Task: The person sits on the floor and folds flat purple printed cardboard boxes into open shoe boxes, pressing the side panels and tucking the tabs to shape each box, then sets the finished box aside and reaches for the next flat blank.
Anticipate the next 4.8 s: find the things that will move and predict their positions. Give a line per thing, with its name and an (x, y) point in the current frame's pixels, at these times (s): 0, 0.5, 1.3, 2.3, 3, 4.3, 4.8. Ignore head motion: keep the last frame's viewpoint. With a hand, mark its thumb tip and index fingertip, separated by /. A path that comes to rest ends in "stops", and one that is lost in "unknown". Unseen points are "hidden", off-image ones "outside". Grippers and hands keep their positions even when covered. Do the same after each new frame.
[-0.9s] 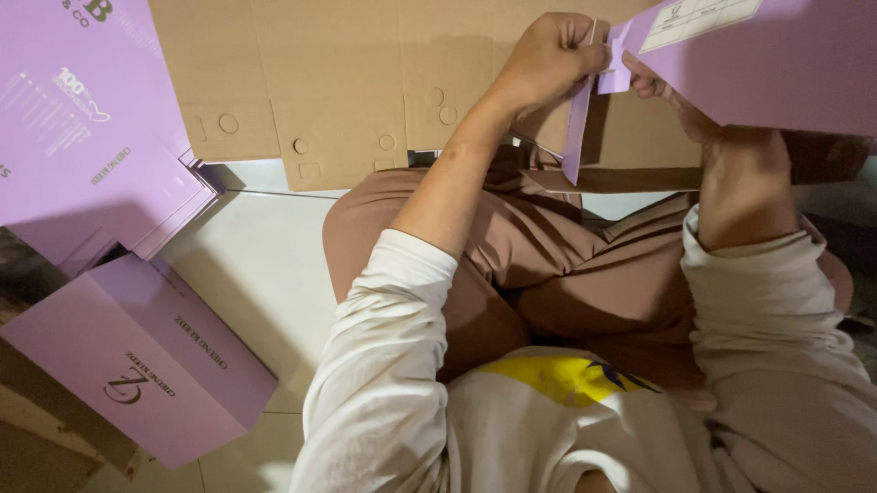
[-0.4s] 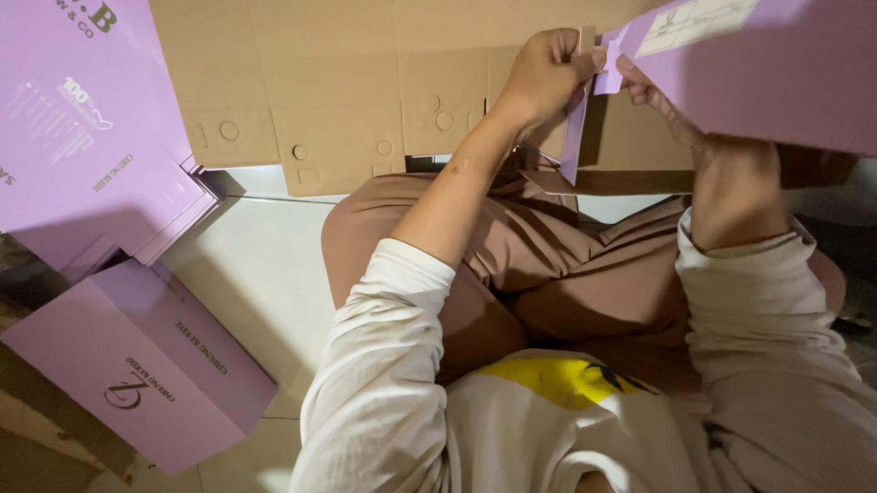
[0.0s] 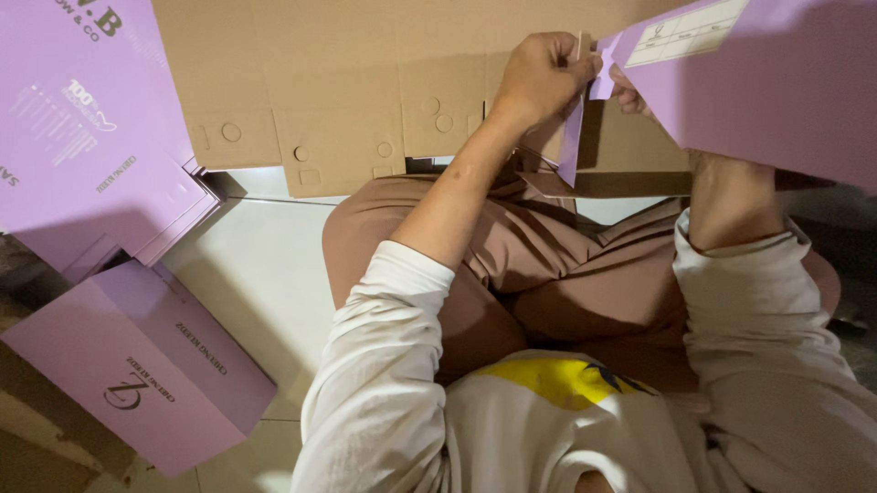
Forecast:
partly folded purple cardboard shoe box: (713, 93) (714, 93) (712, 96) (698, 84) (693, 79) (553, 64) (561, 51)
left hand: (596, 62)/(576, 82) (588, 70)/(576, 81) (619, 81)/(583, 75) (597, 60)/(567, 51) (588, 59)/(567, 52) outside outside/(436, 2)
right hand: (679, 50)/(637, 56) (672, 45)/(639, 48) (654, 39)/(636, 32) (613, 42)/(596, 18) (613, 42)/(592, 20) (499, 131)/(533, 112) (613, 44)/(641, 54)

